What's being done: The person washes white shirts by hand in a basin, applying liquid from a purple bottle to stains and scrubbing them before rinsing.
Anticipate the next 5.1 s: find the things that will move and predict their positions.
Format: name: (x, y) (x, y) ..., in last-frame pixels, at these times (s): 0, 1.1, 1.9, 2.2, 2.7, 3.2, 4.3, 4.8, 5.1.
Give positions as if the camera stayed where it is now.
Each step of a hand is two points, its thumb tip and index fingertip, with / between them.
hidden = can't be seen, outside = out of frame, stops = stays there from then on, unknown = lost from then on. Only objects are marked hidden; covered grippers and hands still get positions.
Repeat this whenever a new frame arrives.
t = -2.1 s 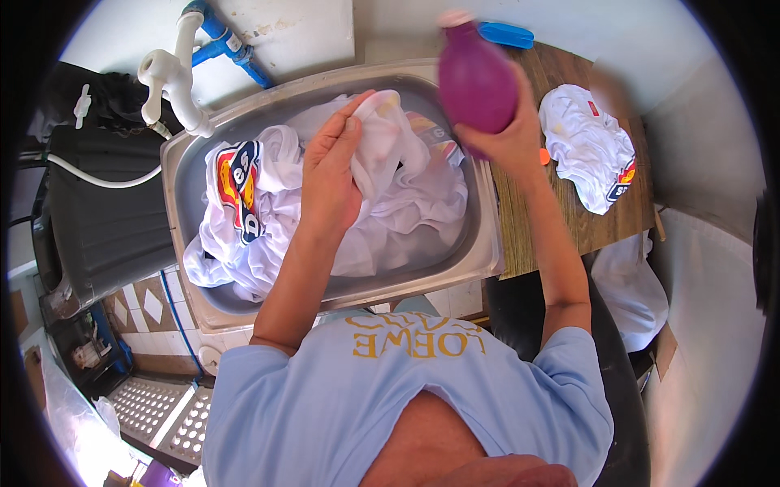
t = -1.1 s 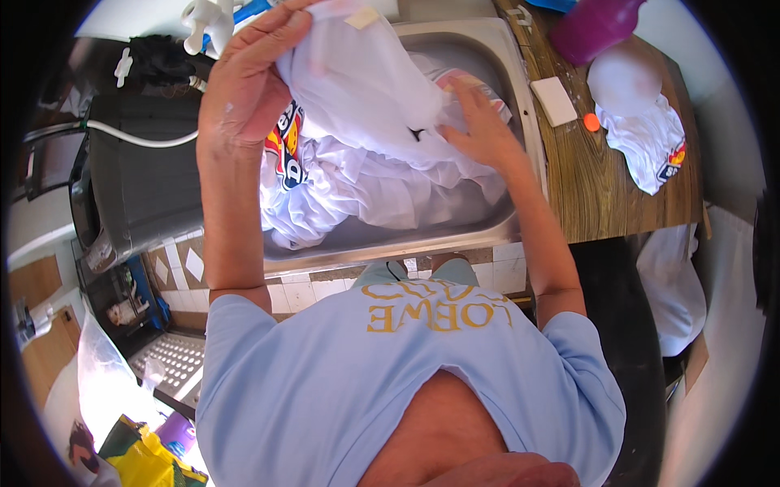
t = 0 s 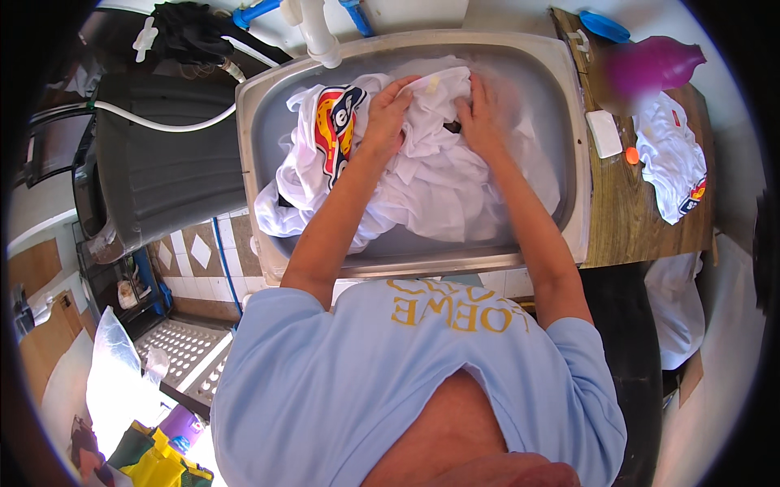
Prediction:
white shirt with black label: (441, 146) (482, 142) stops
white shirt with red tag: (670, 156) (670, 156) (670, 154) (730, 224) (666, 396) (570, 424) (523, 434) (525, 421) (528, 392)
left hand: (412, 92)/(420, 80) (505, 161)/(503, 162) (479, 162)/(488, 163) (516, 157)/(530, 152) (639, 294)/(634, 292) (611, 421)/(615, 411) (573, 402)/(578, 393) (576, 435)/(577, 427) (585, 397)/(586, 387)
right hand: (461, 99)/(472, 74) (527, 122)/(523, 114) (707, 175)/(707, 174) unknown

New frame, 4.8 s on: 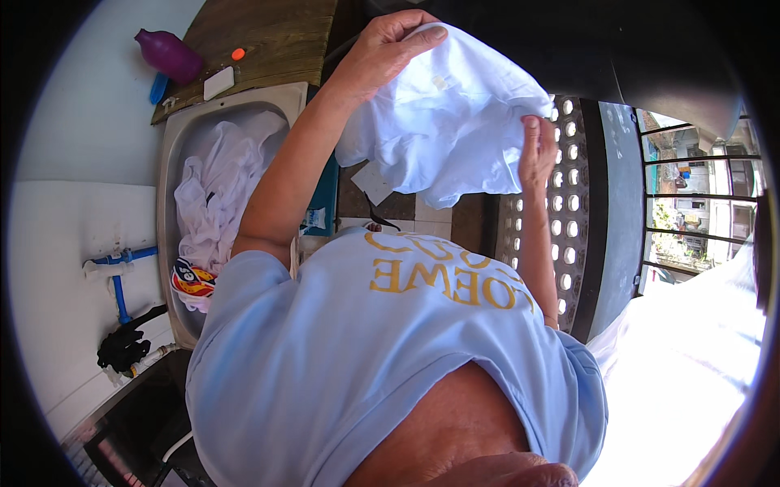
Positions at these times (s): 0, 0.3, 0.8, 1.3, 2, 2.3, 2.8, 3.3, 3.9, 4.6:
white shirt with red tag: (445, 116) (412, 119) (457, 91) (542, 94) (665, 177) (666, 191) (672, 219) (645, 216) (621, 175) (725, 199)
left hand: (444, 41)/(447, 44) (419, 47)/(419, 49) (424, 37)/(424, 37) (508, 25)/outside (728, 114)/(730, 112) unknown
right hand: (535, 115)/(529, 114) (530, 102)/(506, 88) (621, 88)/(578, 49) (683, 80)/(636, 14) unknown

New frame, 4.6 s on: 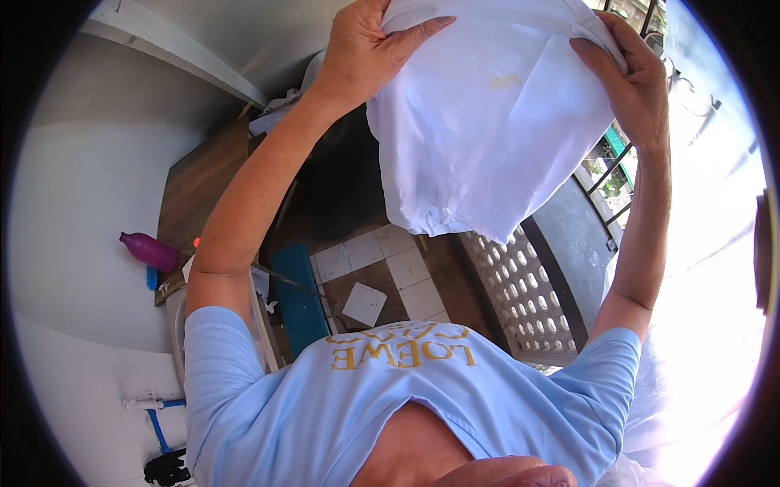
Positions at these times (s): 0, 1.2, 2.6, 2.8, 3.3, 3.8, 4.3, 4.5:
white shirt with red tag: (487, 110) (532, 205) (418, 179) (410, 186) (396, 205) (364, 213) (353, 265) (353, 276)
left hand: (447, 24)/outside (578, 144)/(584, 125) (388, 119)/(402, 125) (372, 129)/(387, 134) (371, 169)/(374, 169) (295, 196)/(325, 184) (331, 236)/(343, 221) (335, 256)/(340, 237)
right hand: (580, 48)/(578, 22) (575, 188)/(574, 179) (456, 131)/(441, 122) (442, 134)/(426, 129) (418, 150)/(402, 146) (359, 167)/(342, 166) (325, 238)/(315, 238) (333, 240)/(307, 231)

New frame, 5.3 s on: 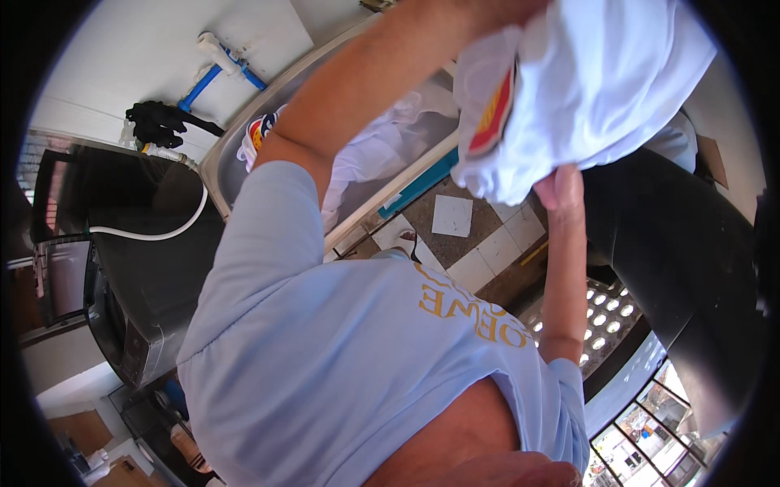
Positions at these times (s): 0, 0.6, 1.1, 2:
white shirt with red tag: (573, 91) (375, 88) (360, 99) (365, 89)
left hand: (577, 104)/(592, 83) (359, 79)/(360, 66) (368, 86)/(361, 79) (355, 84)/(358, 75)
right hand: (553, 133)/(537, 122) (426, 80)/(422, 52) (379, 90)/(364, 75) (439, 6)/outside

